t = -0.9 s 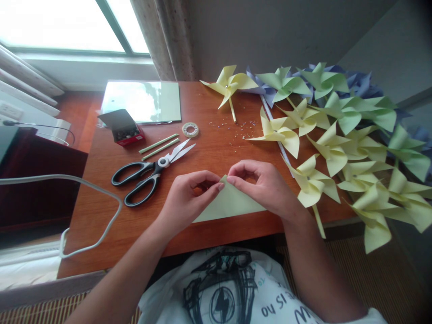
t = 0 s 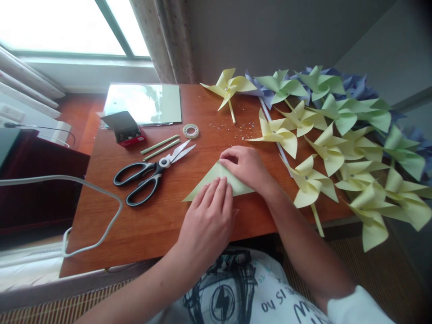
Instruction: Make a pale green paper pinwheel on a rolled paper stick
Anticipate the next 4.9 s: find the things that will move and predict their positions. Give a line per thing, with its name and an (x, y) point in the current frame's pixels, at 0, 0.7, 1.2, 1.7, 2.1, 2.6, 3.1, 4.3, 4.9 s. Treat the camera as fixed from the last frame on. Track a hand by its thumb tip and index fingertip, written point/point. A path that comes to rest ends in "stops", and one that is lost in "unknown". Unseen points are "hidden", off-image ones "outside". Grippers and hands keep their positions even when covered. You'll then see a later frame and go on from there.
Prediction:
left hand: (235, 208)/(232, 186) (251, 233)/(231, 189) (253, 248)/(243, 192) unknown
right hand: (222, 159)/(219, 162) (221, 161)/(219, 165) (221, 161)/(220, 164) (239, 175)/(231, 166) (248, 191)/(240, 177) (259, 203)/(241, 191) (243, 212)/(235, 193) (239, 213)/(234, 195) (241, 204)/(236, 193)

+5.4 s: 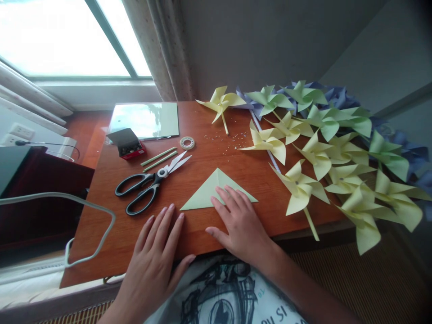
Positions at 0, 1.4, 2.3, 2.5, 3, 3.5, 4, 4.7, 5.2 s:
pale green paper square: (217, 192) (231, 192) (219, 195) stops
left hand: (191, 253)/(185, 216) (222, 216)/(214, 182) (195, 195)/(194, 186) (195, 196)/(194, 187) (191, 193)/(190, 187) (189, 192)/(188, 182) (188, 192)/(187, 183) (188, 192)/(187, 183) (203, 193)/(204, 186)
right hand: (208, 227)/(210, 198) (238, 202)/(234, 194) (231, 205)/(219, 195) (235, 203)/(223, 194) (247, 193)/(248, 176) (247, 190)/(246, 182) (249, 190)/(247, 182) (249, 189)/(248, 182) (232, 196)/(233, 176)

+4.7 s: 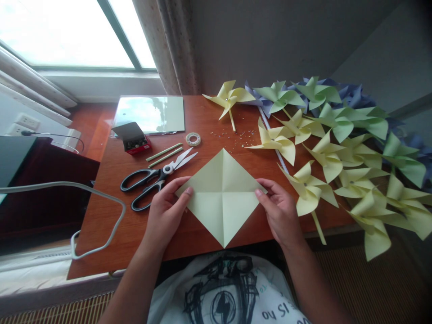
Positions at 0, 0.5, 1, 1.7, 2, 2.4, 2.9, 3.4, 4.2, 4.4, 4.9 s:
pale green paper square: (223, 193) (226, 194) (232, 196) (230, 194) (230, 193) (230, 193) (230, 192) (230, 189) (225, 188) (227, 188) (232, 186)
left hand: (194, 189)/(192, 180) (210, 192)/(211, 184) (223, 202)/(220, 194) (216, 195)/(215, 190) (217, 194)/(216, 187) (217, 194)/(216, 190) (217, 195)/(216, 191) (212, 197)/(201, 173) (223, 198)/(210, 166) (216, 192)/(211, 172) (234, 209)/(241, 188)
right hand: (256, 189)/(255, 181) (240, 196)/(241, 175) (238, 194)/(237, 189) (247, 190)/(246, 192) (247, 189)/(246, 192) (247, 189)/(246, 191) (245, 190)/(245, 190) (246, 187)/(245, 191) (245, 190)/(246, 192) (246, 189)/(247, 190) (242, 196)/(240, 200)

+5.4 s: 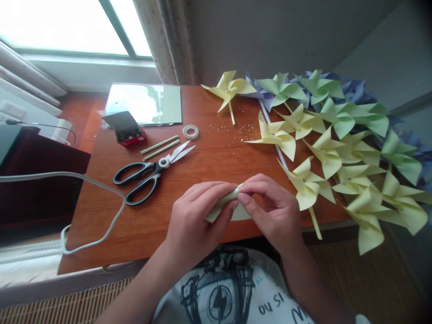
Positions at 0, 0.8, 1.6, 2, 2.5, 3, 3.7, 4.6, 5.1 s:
pale green paper square: (230, 202) (228, 202) (223, 196) (222, 197) (222, 198) (226, 207) (233, 209) (248, 186) (244, 191)
black-handled scissors: (154, 169) (154, 169) (154, 169) (154, 169) (154, 169) (154, 169) (154, 169) (154, 169) (165, 171)
left hand: (233, 204)/(237, 194) (233, 199)/(233, 202) (215, 188)/(214, 184) (217, 188)/(215, 188) (220, 187)/(217, 188) (230, 194)/(232, 197) (232, 196)/(234, 200) (170, 190)/(171, 189) (173, 191)/(175, 173)
right hand: (240, 197)/(238, 197) (239, 197)/(236, 193) (249, 190)/(250, 192) (248, 191)/(248, 193) (250, 192)/(251, 194) (240, 194)/(240, 194) (234, 187)/(234, 193) (261, 165)/(262, 165) (252, 171)/(252, 172)

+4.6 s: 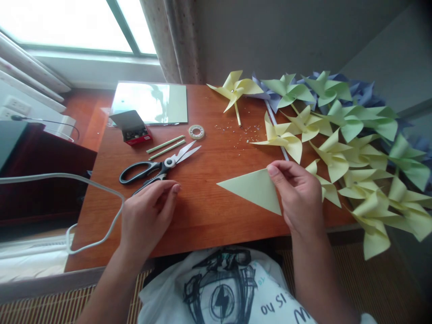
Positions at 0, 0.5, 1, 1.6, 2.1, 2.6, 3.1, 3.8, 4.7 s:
pale green paper square: (255, 189) (251, 194) (256, 193) (223, 186) (217, 175) (209, 166) (201, 164) (208, 157) (210, 151)
black-handled scissors: (161, 167) (172, 171) (232, 177) (235, 174) (235, 174) (235, 174) (238, 181) (252, 179) (251, 162)
left hand: (177, 190)/(177, 189) (179, 191)/(182, 173) (241, 214)/(243, 192) (232, 188)/(231, 190) (227, 181)/(223, 186) (215, 169)/(213, 175) (204, 166)/(203, 169) (215, 157)/(213, 155) (214, 150)/(213, 153)
right hand: (269, 168)/(270, 167) (260, 173)/(260, 175) (269, 171)/(268, 173) (245, 188)/(241, 187) (233, 191)/(232, 195) (232, 183)/(226, 180) (238, 203)/(235, 205) (253, 195)/(257, 188) (247, 179)/(246, 184)

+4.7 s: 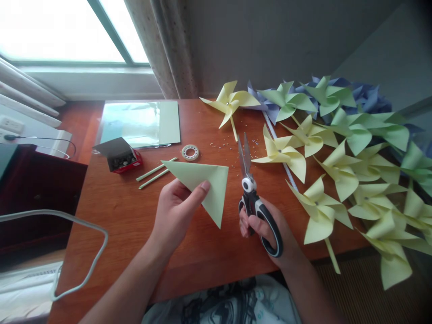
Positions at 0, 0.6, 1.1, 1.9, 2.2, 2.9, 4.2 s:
black-handled scissors: (251, 195) (246, 201) (247, 203) (248, 199) (260, 182) (252, 183) (245, 180)
left hand: (209, 184)/(208, 184) (216, 185)/(213, 185) (215, 185)/(214, 184) (214, 185)/(212, 184) (211, 185)/(210, 182) (204, 182)/(204, 179) (215, 190)/(214, 187)
right hand: (248, 217)/(247, 217) (246, 223)/(245, 218) (238, 228)/(246, 214) (237, 220)/(247, 214) (273, 187)/(257, 204) (245, 203)/(246, 198) (249, 194)/(254, 179)

